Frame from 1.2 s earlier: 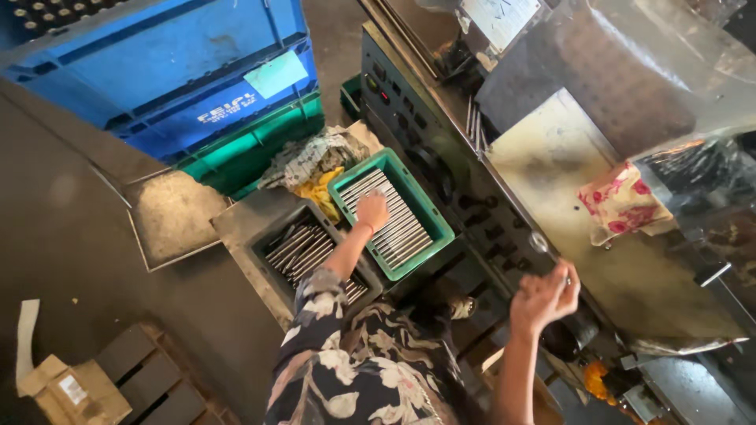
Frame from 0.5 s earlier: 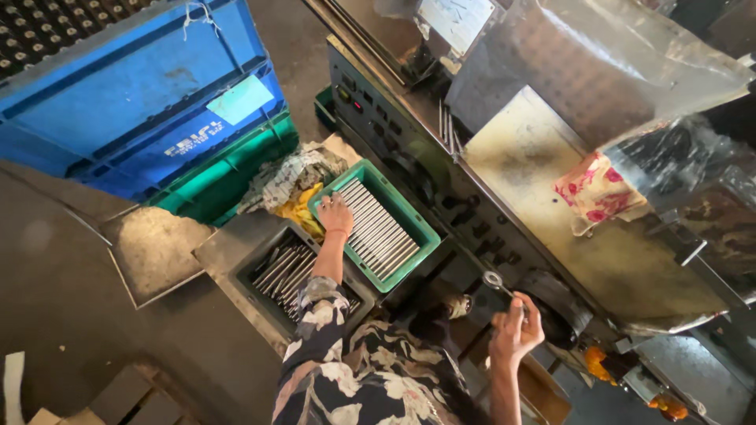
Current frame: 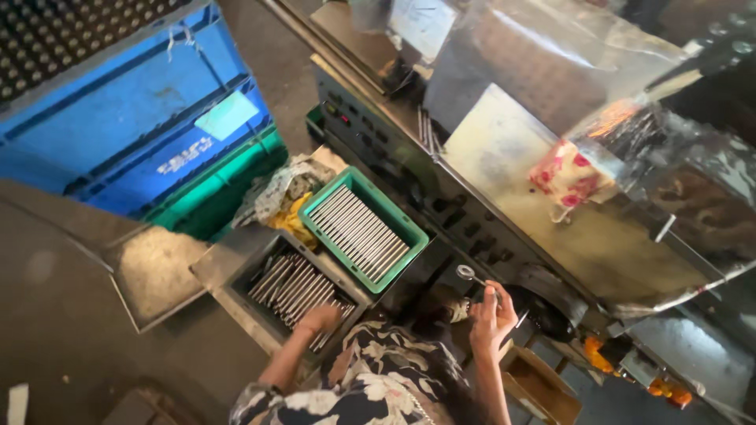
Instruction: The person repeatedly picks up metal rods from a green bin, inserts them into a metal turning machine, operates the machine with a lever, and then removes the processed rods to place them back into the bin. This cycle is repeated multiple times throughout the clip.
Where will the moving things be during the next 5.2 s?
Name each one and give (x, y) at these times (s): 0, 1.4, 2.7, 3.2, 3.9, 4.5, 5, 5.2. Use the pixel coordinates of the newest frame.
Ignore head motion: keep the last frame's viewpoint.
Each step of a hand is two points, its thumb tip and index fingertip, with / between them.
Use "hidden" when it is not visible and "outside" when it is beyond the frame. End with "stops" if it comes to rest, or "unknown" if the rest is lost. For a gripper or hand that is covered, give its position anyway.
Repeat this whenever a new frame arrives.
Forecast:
steel rod: hidden (459, 279) (480, 301) (455, 328) (429, 332) (365, 268) (514, 222) (594, 192)
metal ring clamp: (465, 273) (466, 274) (485, 296) (488, 291) (460, 291) (348, 259) hidden hidden
small metal wrench: (488, 288) (487, 287) (505, 325) (509, 326) (479, 310) (518, 316) (709, 275) hidden
left hand: (344, 317)/(344, 317) (475, 284)/(469, 266) (506, 316)/(496, 303) (503, 303)/(496, 298) (468, 291)/(462, 294) (348, 238)/(351, 250) (543, 184)/(539, 181) (644, 149)/(638, 148)
right hand: (489, 289)/(487, 284) (494, 295)/(485, 289) (501, 324)/(502, 309) (504, 337)/(491, 339) (470, 317)/(472, 329) (509, 305)/(518, 322) (702, 265)/(704, 281) outside

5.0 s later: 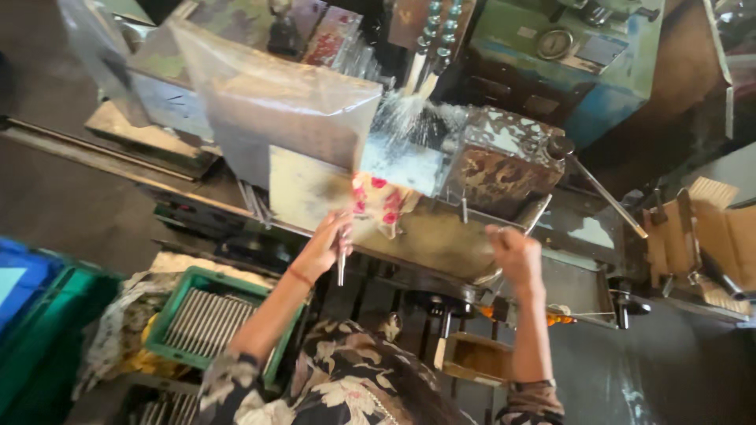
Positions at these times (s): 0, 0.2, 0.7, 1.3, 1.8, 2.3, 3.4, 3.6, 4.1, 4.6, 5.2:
steel rod: (341, 261) (392, 207) (427, 131) (419, 127) (428, 123) (431, 101) (417, 96) (424, 97) (412, 98) (412, 98) hidden
steel rod: hidden hidden (429, 96) (419, 95) (427, 107) (429, 99) (415, 95) (416, 93) (371, 185) (268, 296) (282, 302)
metal ring clamp: hidden hidden hidden hidden hidden (414, 83) (399, 84) (399, 79) (399, 81) hidden hidden
metal ring clamp: hidden hidden (399, 86) (400, 85) (412, 87) (410, 84) (394, 86) (394, 78) (364, 160) (275, 284) (250, 309)
small metal wrench: (499, 236) hidden hidden hidden hidden hidden hidden (611, 286) (517, 326) (444, 312) (327, 291)
long tailstock lever: (605, 195) (605, 195) (601, 185) (598, 183) (600, 179) (600, 176) (605, 175) (601, 185) stops
short machine lever handle: (464, 210) (464, 210) (464, 210) (464, 210) (464, 210) (464, 210) (464, 210) (464, 210) (464, 210) (465, 201) (423, 215)
left hand: (349, 216)/(347, 214) (410, 155)/(408, 154) (427, 83)/(417, 88) (421, 87)/(410, 82) (436, 81)/(429, 82) (438, 78)/(421, 72) (421, 73)/(400, 72) (416, 65)/(403, 66) (379, 160)/(374, 171) (290, 282)/(271, 290) (234, 286)/(237, 273)
right hand: (490, 231)/(498, 242) (587, 191)/(585, 192) (635, 191)/(633, 207) (640, 198)/(633, 216) (650, 194)/(640, 209) (649, 194)/(640, 209) (640, 200)/(641, 213) (624, 266)/(615, 279) (520, 306)/(518, 317) (453, 196)/(469, 201) (316, 290)/(314, 290)

